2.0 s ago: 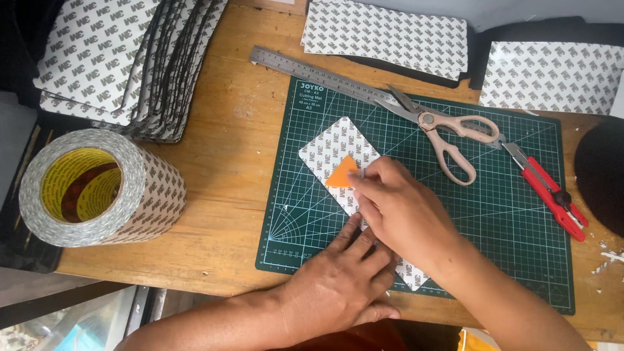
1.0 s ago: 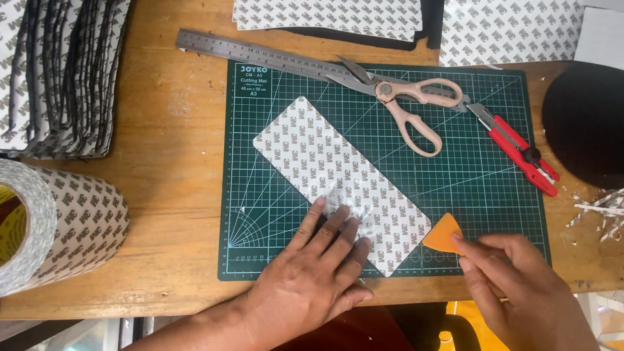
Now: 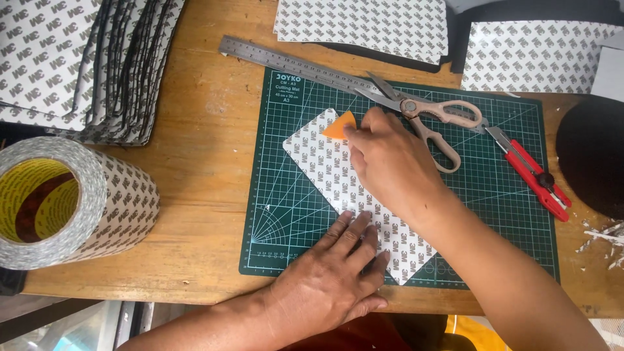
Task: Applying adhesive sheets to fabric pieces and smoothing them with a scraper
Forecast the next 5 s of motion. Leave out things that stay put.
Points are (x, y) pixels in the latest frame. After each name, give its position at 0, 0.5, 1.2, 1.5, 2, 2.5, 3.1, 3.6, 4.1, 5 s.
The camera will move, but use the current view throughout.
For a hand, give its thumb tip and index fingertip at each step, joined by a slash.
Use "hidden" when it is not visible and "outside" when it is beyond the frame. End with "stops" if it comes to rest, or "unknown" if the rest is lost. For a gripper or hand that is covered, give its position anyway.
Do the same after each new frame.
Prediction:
orange plastic scraper: (342, 128) (348, 146) (314, 145) (321, 152) (420, 234) (397, 197) (363, 148) (340, 117) (350, 157) (319, 163)
black fabric piece with 3M backing: (359, 198) (355, 195) (332, 191) (336, 193) (362, 193) (362, 193) (359, 194) (359, 194) (352, 193) (330, 186)
right hand: (350, 146)/(347, 130) (358, 163)/(352, 143) (324, 171)/(319, 145) (333, 175)/(325, 155) (440, 271)/(427, 239) (409, 234)/(402, 200) (374, 169)/(370, 150) (346, 135)/(344, 122) (366, 180)/(358, 161) (331, 187)/(325, 164)

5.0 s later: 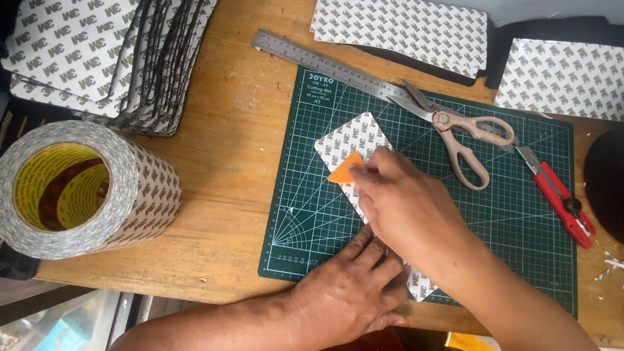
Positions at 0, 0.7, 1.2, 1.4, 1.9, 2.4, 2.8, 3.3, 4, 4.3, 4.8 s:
orange plastic scraper: (347, 170) (375, 129) (432, 210) (453, 237) (498, 255) (453, 250) (443, 215) (464, 188) (419, 225) (408, 203) (393, 144)
black fabric piece with 3M backing: (355, 193) (383, 207) (387, 203) (390, 203) (379, 208) (345, 216) (343, 214) (351, 209) (368, 232) stops
left hand: (405, 320)/(407, 280) (407, 321)/(405, 273) (408, 320)/(408, 271) (407, 320)/(407, 271) (411, 328)/(409, 267) (427, 290)/(409, 223) (384, 257)/(380, 221) (388, 251)/(382, 207) (383, 216)/(353, 182) (388, 221)/(355, 180) (385, 223)/(354, 181)
right hand: (358, 195)/(352, 171) (380, 149)/(376, 128) (438, 243)/(431, 212) (463, 275)/(453, 240) (507, 286)/(499, 254) (452, 283)/(449, 250) (430, 242)/(435, 212) (465, 213)/(455, 187) (415, 260)/(412, 224) (403, 237)/(406, 202) (393, 168)/(391, 149)

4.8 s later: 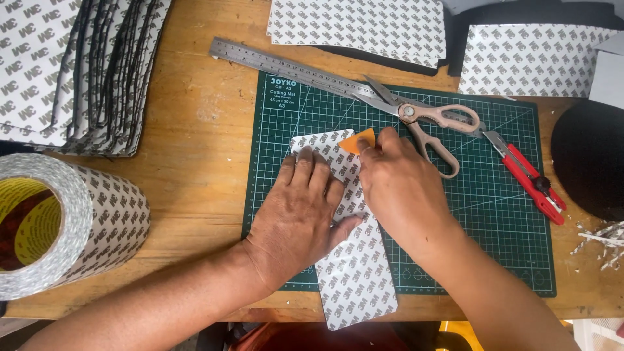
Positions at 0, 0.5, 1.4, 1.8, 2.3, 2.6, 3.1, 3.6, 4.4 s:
orange plastic scraper: (359, 142) (358, 161) (400, 272) (329, 246) (364, 173) (480, 133) (497, 150) stops
black fabric piece with 3M backing: (345, 229) (346, 228) (343, 228) (339, 223) (339, 228) (340, 228) (344, 229) (416, 123) (316, 144)
left hand: (362, 220)/(328, 181) (323, 185)/(319, 180) (327, 170)/(312, 177) (321, 163)/(315, 159) (318, 154)/(318, 151) (328, 162)/(318, 111) (324, 147)/(331, 96) (283, 96)/(293, 92) (285, 110)/(310, 100)
right hand: (365, 164)/(363, 145) (366, 186)/(360, 161) (420, 307)/(408, 272) (347, 277)/(332, 242) (381, 204)/(364, 163) (494, 150)/(488, 132) (372, 178)/(391, 112) (432, 166)/(436, 128) (372, 208)/(366, 152)

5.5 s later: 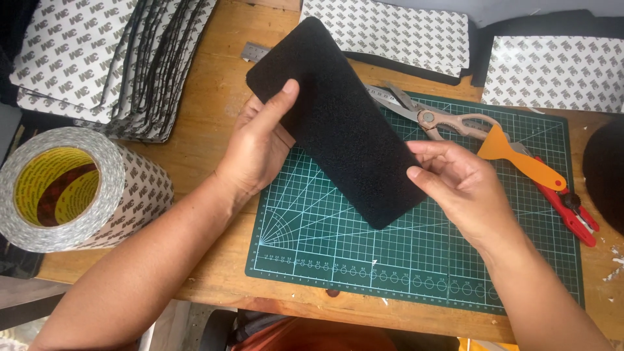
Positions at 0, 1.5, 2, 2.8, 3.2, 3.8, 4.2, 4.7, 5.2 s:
black fabric piece with 3M backing: (337, 125) (328, 156) (332, 162) (304, 182) (311, 173) (276, 69) (76, 36) (92, 40) (101, 39)
left hand: (291, 88)/(301, 73) (294, 87)/(294, 80) (284, 75)/(311, 75) (297, 84)/(318, 104) (292, 80)/(302, 102) (327, 124)/(336, 124) (339, 155)/(338, 160) (342, 158)/(355, 153) (341, 160)/(340, 162)
right hand: (410, 174)/(406, 147) (384, 222)/(414, 156) (384, 211)/(380, 189) (362, 265)/(338, 219) (363, 248)/(348, 194) (311, 95)/(304, 71) outside/(114, 4) (127, 25)/(142, 19) outside

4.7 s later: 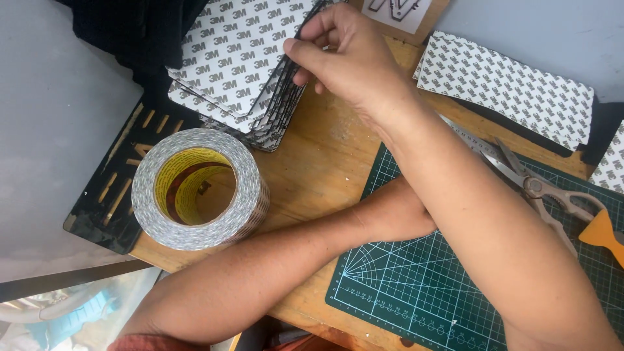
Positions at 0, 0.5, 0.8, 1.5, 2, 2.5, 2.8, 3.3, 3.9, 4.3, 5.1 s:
beige-handled scissors: (542, 194) (542, 194) (542, 194) (542, 194) (542, 194) (542, 194) (542, 194) (542, 194) (542, 194) (542, 194) (582, 204)
left hand: (438, 208)/(453, 206) (438, 210)/(438, 212) (436, 208)/(433, 211) (437, 208)/(439, 213) (467, 211)/(471, 210) (478, 246)/(474, 225) (479, 251)/(476, 231) (478, 266)/(474, 238) (479, 221)/(478, 225) (483, 226)/(468, 222) (464, 230)/(462, 230)
right hand: (286, 45)/(303, 42) (331, 19)/outside (314, 6)/outside (330, 37)/(334, 51) (530, 179)/(530, 175) (487, 263)/(483, 243) (485, 264)/(484, 253) (480, 273)/(480, 272) (529, 241)/(526, 228) (529, 244)/(583, 195) (570, 211)/(595, 185)

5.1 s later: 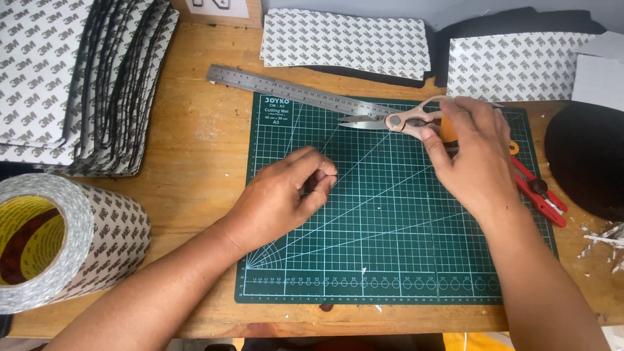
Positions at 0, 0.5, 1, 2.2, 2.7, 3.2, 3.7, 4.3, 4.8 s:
beige-handled scissors: (406, 123) (349, 123) stops
white 3M adhesive sheet: (346, 44) (346, 44) (344, 40) (364, 52) (346, 166) stops
thin stack of 3M adhesive sheets: hidden hidden hidden (312, 34) (312, 34) (329, 28) (336, 26) (337, 17) outside
plain black fabric piece: hidden (303, 70) (303, 70) (303, 70) (303, 70) (303, 70) (308, 52) (309, 38) (289, 21)
left hand: (331, 182)/(329, 183) (328, 178)/(325, 182) (330, 177)/(329, 177) (330, 187)/(330, 189) (347, 202)/(343, 201) (341, 196)/(342, 191) (343, 200)/(344, 195) stops
right hand: (426, 133)/(442, 103) (357, 82)/(360, 40) (339, 58)/(337, 40) (397, 59)/(368, 53) (363, 122)/(363, 109) (375, 65)/(368, 53) (364, 66)/(360, 44) (378, 47)/(372, 37) (378, 31)/(370, 11)

